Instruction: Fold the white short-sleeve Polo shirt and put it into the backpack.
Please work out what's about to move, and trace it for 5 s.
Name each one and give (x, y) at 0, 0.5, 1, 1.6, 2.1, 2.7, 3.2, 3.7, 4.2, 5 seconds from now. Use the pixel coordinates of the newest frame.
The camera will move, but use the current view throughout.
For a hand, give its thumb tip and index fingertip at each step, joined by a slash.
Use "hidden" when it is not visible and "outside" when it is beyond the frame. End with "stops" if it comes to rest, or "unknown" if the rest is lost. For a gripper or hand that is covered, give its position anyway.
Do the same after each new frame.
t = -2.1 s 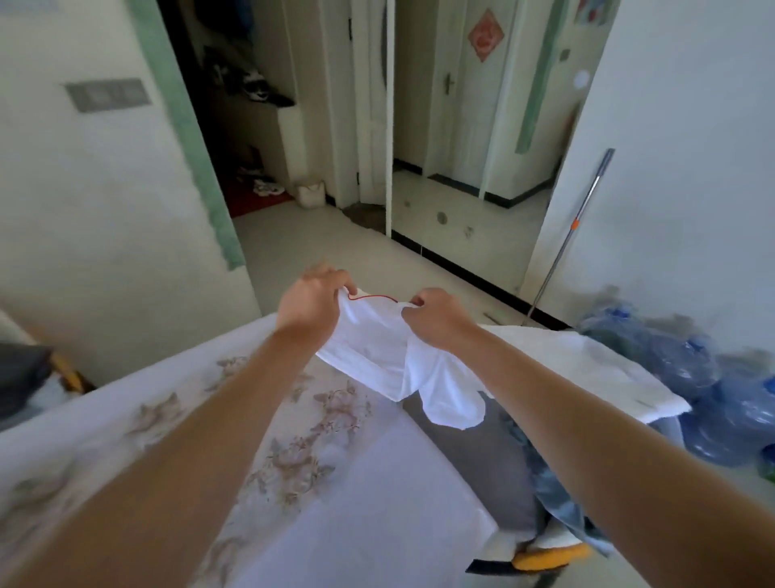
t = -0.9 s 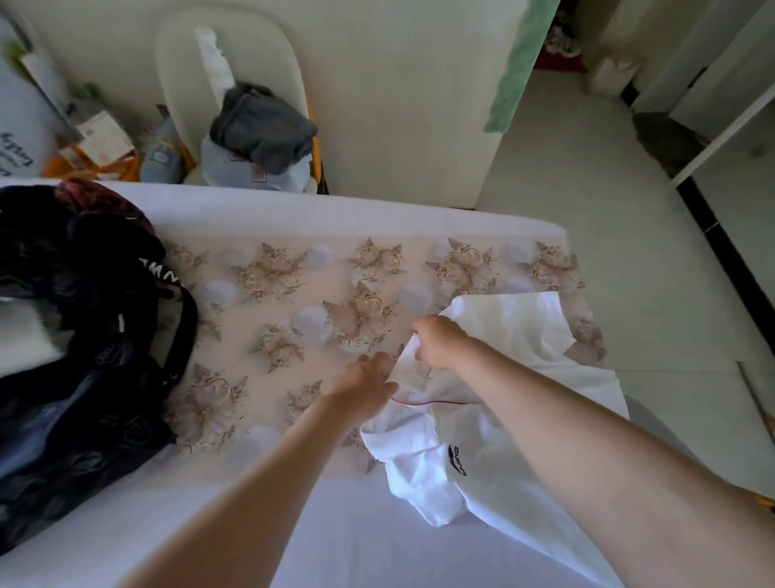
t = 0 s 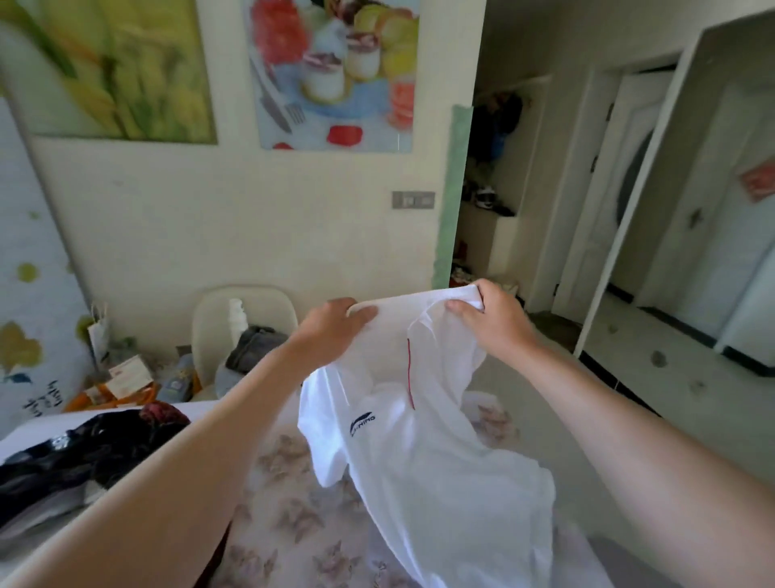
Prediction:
white polo shirt: (430, 443) (348, 399) (334, 442) (339, 476) (339, 512) (345, 494) (344, 497) (348, 482) (346, 487) (351, 561)
left hand: (376, 307)/(360, 326) (269, 224)/(247, 235) (269, 268)/(265, 285) (285, 366)/(286, 373) (354, 475)/(356, 452) (383, 486)/(380, 463) outside/(325, 557) (296, 507)/(294, 478) (304, 569)/(327, 528) outside
right hand: (451, 299)/(472, 309) (412, 243)/(440, 252) (421, 284)/(424, 284) (389, 360)/(390, 367) (426, 469)/(418, 458) (459, 436)/(470, 415) (383, 576)/(374, 533) (410, 458)/(406, 448) (379, 517)/(382, 481) outside

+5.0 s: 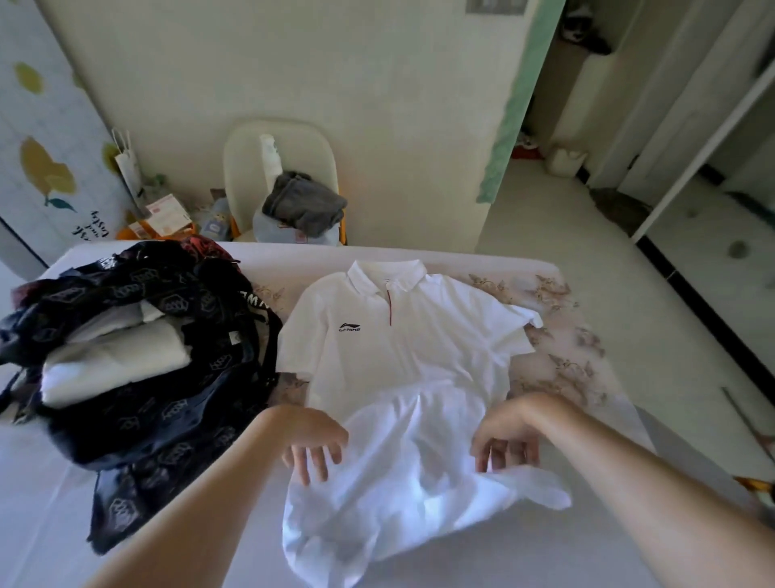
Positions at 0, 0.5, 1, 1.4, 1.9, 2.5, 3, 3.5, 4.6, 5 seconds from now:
white polo shirt: (406, 400) (415, 422) (402, 396) (414, 386) (394, 388) (407, 425) (407, 424) (411, 417) (408, 343) (407, 322)
left hand: (340, 451)/(336, 468) (427, 482)/(436, 445) (329, 349)/(341, 330) (270, 315)/(283, 303) (356, 378)/(342, 341) (385, 498)/(384, 442) (423, 582)/(418, 491) (408, 488)/(402, 484) (370, 332)/(371, 331) (338, 295)/(320, 269)
right hand: (471, 457)/(482, 469) (470, 441)/(467, 404) (423, 370)/(419, 357) (378, 386)/(377, 332) (395, 367)/(408, 336) (450, 472)/(454, 427) (493, 551)/(484, 497) (495, 472)/(503, 476) (454, 326)/(452, 331) (487, 311)/(498, 291)

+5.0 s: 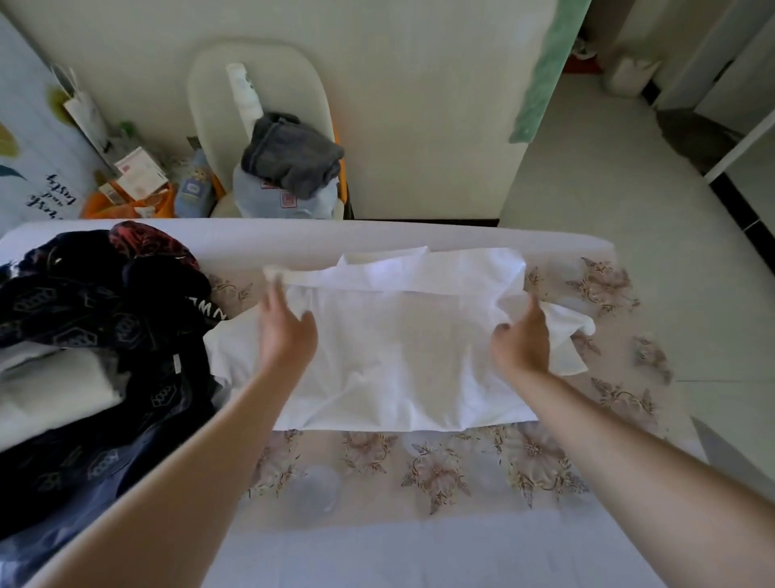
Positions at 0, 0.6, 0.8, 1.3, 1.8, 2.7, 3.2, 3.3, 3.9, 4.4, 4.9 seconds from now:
white polo shirt: (400, 346) (399, 365) (411, 401) (405, 424) (400, 487) (415, 459) (402, 437) (405, 431) (439, 421) (470, 445) (464, 440)
left hand: (305, 310)/(281, 274) (328, 450)/(334, 447) (305, 485)/(315, 468) (240, 519)/(240, 503) (297, 432)/(319, 424) (355, 394)/(355, 361) (488, 425)/(493, 385) (486, 420)/(487, 389) (578, 396)/(586, 364) (611, 383)/(613, 379) (527, 362)/(552, 389)
right hand: (511, 327)/(528, 296) (466, 446)/(446, 431) (479, 509)/(452, 461) (417, 510)/(387, 484) (418, 406)/(402, 407) (477, 388)/(463, 356) (569, 413)/(580, 425) (571, 429)/(588, 420) (637, 455)/(641, 472) (625, 453)/(653, 440) (614, 479)/(628, 482)

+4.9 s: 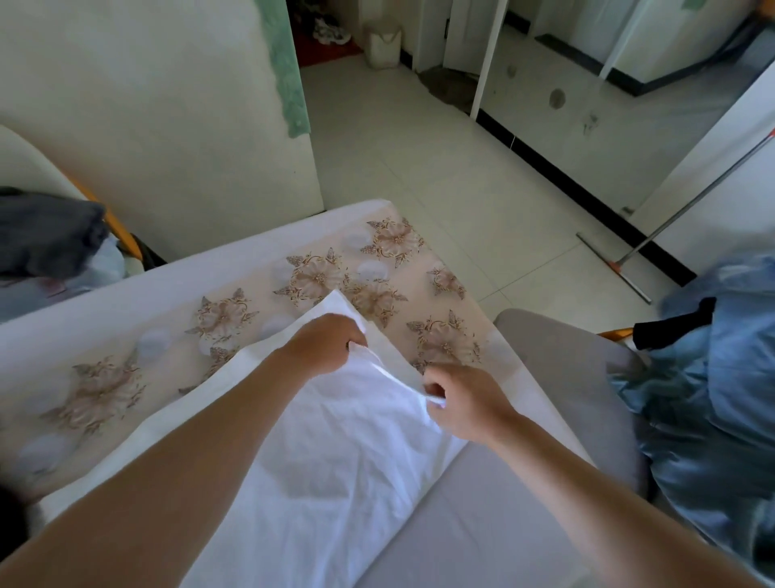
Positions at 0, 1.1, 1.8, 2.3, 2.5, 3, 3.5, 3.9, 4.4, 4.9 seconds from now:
white polo shirt: (297, 449) (303, 452) (237, 542) (262, 491) (275, 472) (262, 472) (235, 501) (231, 514) (207, 550) (245, 508)
left hand: (334, 341)/(365, 354) (348, 330)/(360, 333) (256, 482)/(244, 442) (280, 380)/(286, 367) (318, 333)/(308, 327) (285, 359)/(284, 347) (172, 533)/(165, 486) outside/(58, 583) outside outside
right hand: (433, 404)/(439, 401) (422, 401)/(433, 400) (317, 525)/(286, 470) (342, 470)/(326, 438) (341, 446)/(326, 395) (326, 430)/(305, 385) (265, 483)/(246, 445) (116, 554)/(63, 529) (187, 533)/(180, 556) (119, 511)/(136, 477)

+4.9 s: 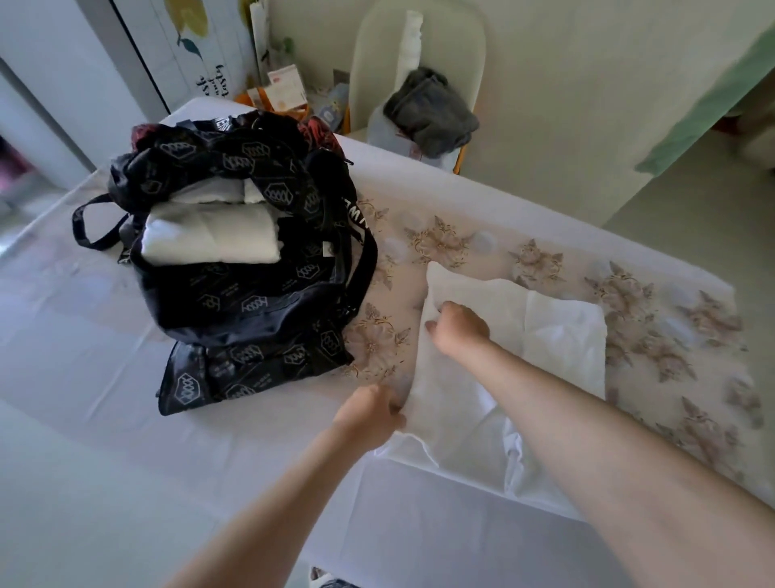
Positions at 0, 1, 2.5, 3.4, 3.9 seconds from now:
white polo shirt: (503, 394) (540, 401) (531, 399) (540, 395) (546, 398)
left hand: (400, 417)/(396, 411) (502, 422)/(505, 406) (528, 365)/(529, 326) (508, 474)/(511, 455) (502, 386)/(501, 392)
right hand: (430, 319)/(440, 310) (542, 334)/(530, 328) (549, 421)/(565, 372) (534, 522)/(532, 462) (588, 453)/(585, 445)

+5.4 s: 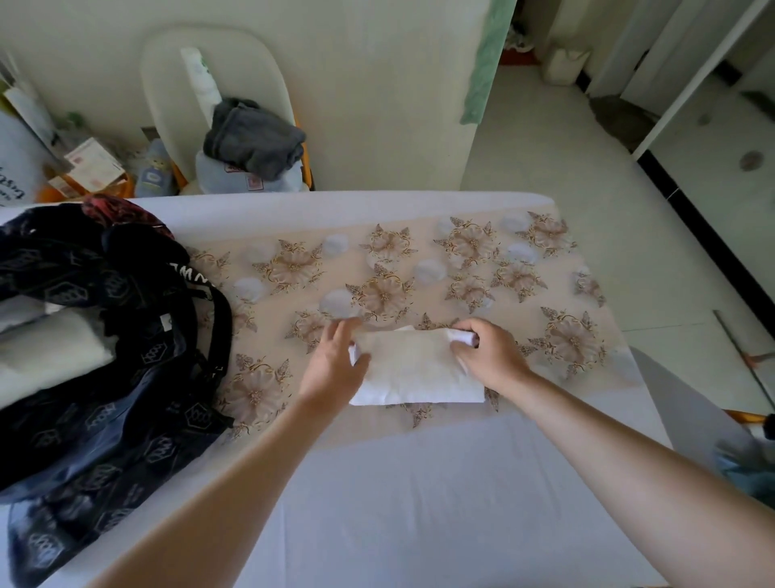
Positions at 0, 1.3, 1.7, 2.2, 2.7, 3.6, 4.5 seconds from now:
white polo shirt: (414, 366) (404, 376) (336, 411) (342, 440) (130, 396) (96, 378) (131, 362)
black patterned backpack: (97, 376) (97, 376) (97, 376) (97, 376) (97, 376) (97, 376) (80, 377)
left hand: (364, 354)/(361, 319) (385, 378)/(382, 346) (305, 433)/(320, 387) (300, 466)/(309, 425) (12, 384)/outside (51, 377)/(40, 327) (69, 284)/(88, 272)
right hand: (455, 344)/(451, 333) (415, 376)/(396, 314) (369, 407)/(338, 384) (331, 466)/(308, 424) (115, 383)/(118, 349) (39, 405)/(52, 330) (89, 402)/(128, 328)

